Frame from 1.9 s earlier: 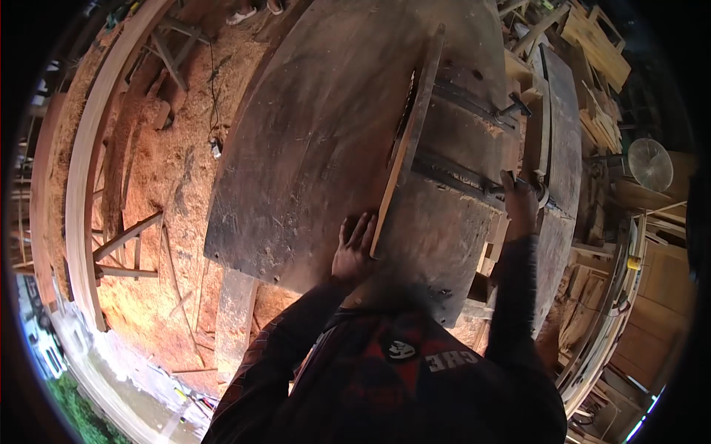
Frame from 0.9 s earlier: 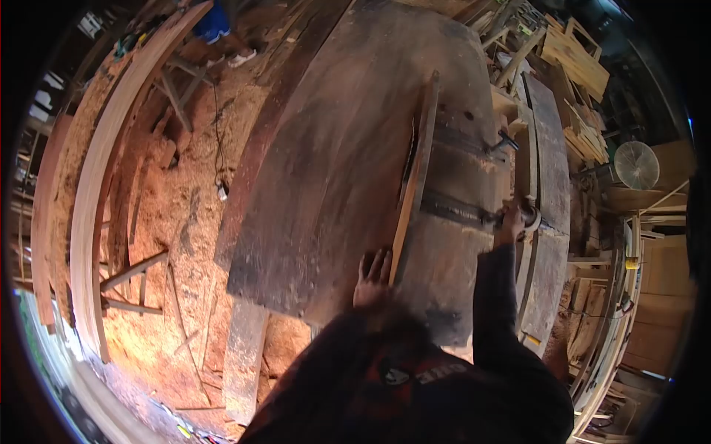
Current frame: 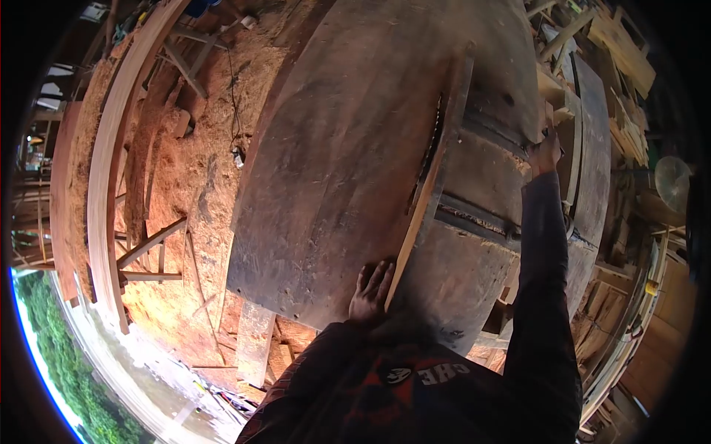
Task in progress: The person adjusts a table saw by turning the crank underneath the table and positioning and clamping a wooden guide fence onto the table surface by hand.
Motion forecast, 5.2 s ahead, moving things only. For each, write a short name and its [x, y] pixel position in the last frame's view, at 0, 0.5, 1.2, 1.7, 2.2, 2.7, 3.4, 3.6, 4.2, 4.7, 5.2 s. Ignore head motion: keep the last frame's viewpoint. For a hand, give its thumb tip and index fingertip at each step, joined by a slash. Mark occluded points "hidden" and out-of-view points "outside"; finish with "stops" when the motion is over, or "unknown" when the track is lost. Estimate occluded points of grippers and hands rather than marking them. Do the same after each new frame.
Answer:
wooden guide fence: [440, 173] [440, 174] [435, 188] [435, 188] [435, 188] [435, 188] [435, 188] [436, 183] stops
metal T-handle clamp: [514, 233] [514, 233] [526, 229] [527, 227] [526, 229] [526, 228] [526, 232] [525, 235] [529, 248] [523, 244] [530, 234]
left hand: [394, 298]/[390, 268] [401, 300]/[393, 270] [367, 256]/[366, 231] [359, 245]/[354, 219] [362, 246]/[357, 220] [356, 248]/[355, 224] [361, 282]/[354, 250] [396, 310]/[388, 278] [393, 306]/[388, 273] stops
right hand: [551, 125]/[545, 122] [545, 134]/[540, 132] [522, 228]/[527, 230] [524, 227]/[527, 227] [523, 231]/[527, 231] [529, 246]/[535, 233] [532, 243]/[533, 239] [529, 248]/[532, 238] [465, 237]/[460, 217] [511, 249]/[517, 233] [526, 233]/[539, 240]

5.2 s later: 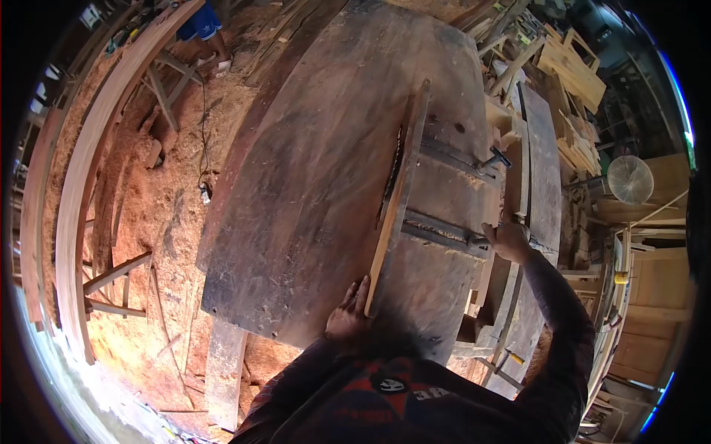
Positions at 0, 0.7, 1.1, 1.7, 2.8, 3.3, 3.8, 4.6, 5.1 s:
wooden guide fence: [402, 193] [405, 192] [405, 184] [407, 173] [406, 177] [404, 178] [406, 172] [406, 188] [396, 200]
right hand: [484, 232]/[497, 237] [490, 225]/[492, 224] [499, 135]/[495, 138] [493, 154]/[488, 143] [437, 103]/[436, 96] [441, 104]/[440, 97] [470, 133]/[472, 125] [498, 139]/[508, 134] [501, 159]/[500, 143]

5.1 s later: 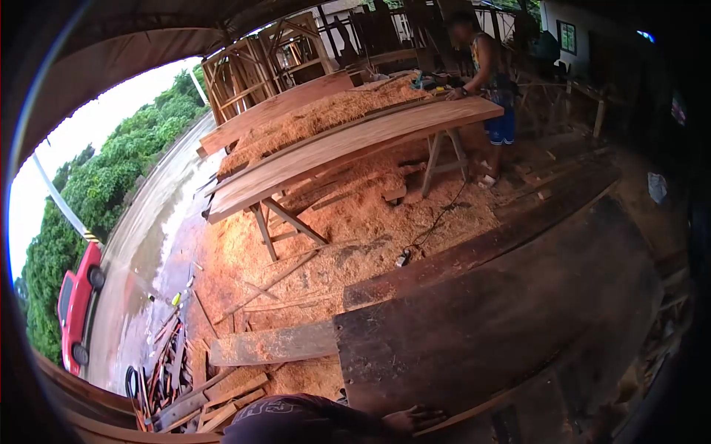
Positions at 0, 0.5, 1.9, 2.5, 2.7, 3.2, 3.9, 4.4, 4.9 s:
wooden guide fence: [517, 388] [516, 394] [480, 412] [480, 412] [505, 407] [525, 395] [515, 396] [520, 391] [526, 385]
large dark tabletop board: [511, 327] [511, 327] [511, 327] [512, 363] [518, 359] [519, 353] [514, 362] stops
right hand: [599, 419]/[610, 405] [590, 413]/[604, 399] outside/[540, 440] outside outside [433, 432]/[450, 430] [432, 436]/outside [431, 435]/outside [426, 430]/[444, 429]

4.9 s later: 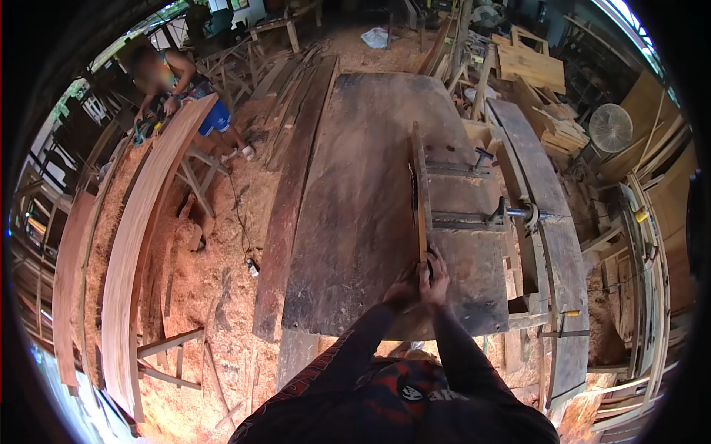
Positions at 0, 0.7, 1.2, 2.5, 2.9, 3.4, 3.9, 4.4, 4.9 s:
left hand: [424, 291]/[425, 266] [423, 290]/[419, 279] [421, 289]/[418, 276] [380, 358]/[383, 335] [379, 359]/[381, 335] [378, 358]/[381, 335] [382, 352]/[383, 339] [416, 427]/[419, 427] [392, 413]/[397, 413]
right hand: [425, 265]/[429, 251] [440, 290]/[452, 274] [438, 288]/[448, 273] outside/[428, 443] [399, 424]/[399, 423] [407, 431]/[410, 429] [393, 393]/[388, 396] [406, 410]/[402, 407] [386, 398]/[387, 401]

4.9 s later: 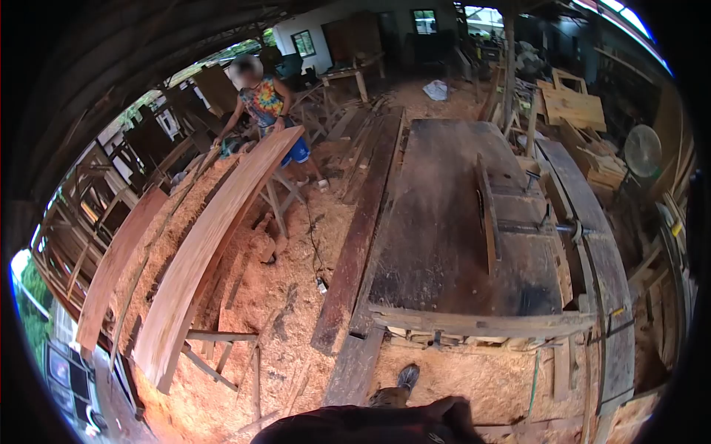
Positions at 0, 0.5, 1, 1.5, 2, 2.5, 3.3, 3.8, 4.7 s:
left hand: [460, 388]/[464, 390] [444, 344]/[442, 348] [423, 297]/[419, 289] [424, 290]/[415, 277] stops
right hand: [452, 381]/[452, 386] [437, 367]/[439, 378] [496, 393]/[492, 401] [470, 413]/[468, 421] [479, 396]/[478, 403] [467, 394]/[468, 401] stops

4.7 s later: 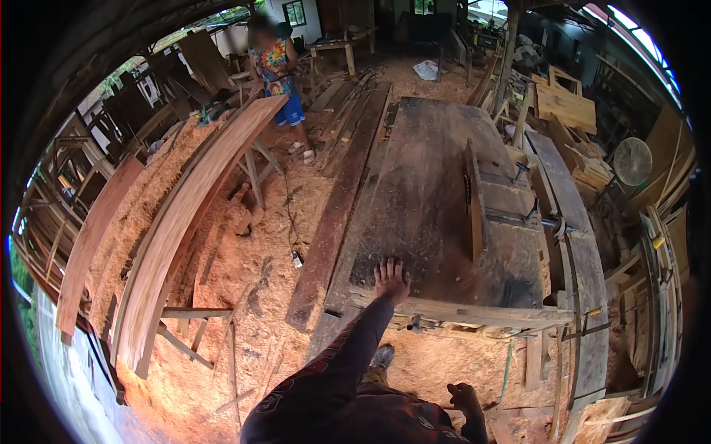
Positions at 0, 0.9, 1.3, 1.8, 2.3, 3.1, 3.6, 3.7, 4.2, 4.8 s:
left hand: [407, 274]/[398, 259] [407, 275]/[398, 259] [408, 274]/[398, 260] [408, 275]/[398, 260] [407, 274]/[398, 260] [407, 275]/[398, 259] [407, 274]/[398, 259] [406, 274]/[397, 260] [403, 287]/[396, 269] [457, 312]/[454, 288]
right hand: [449, 387]/[451, 392] [447, 387]/[449, 393] [447, 386]/[449, 393] [451, 385]/[452, 392] [450, 385]/[451, 392] [449, 388]/[450, 394] [451, 385]/[449, 392] [450, 384]/[448, 394] [451, 406]/[452, 404] [457, 403]/[454, 411]

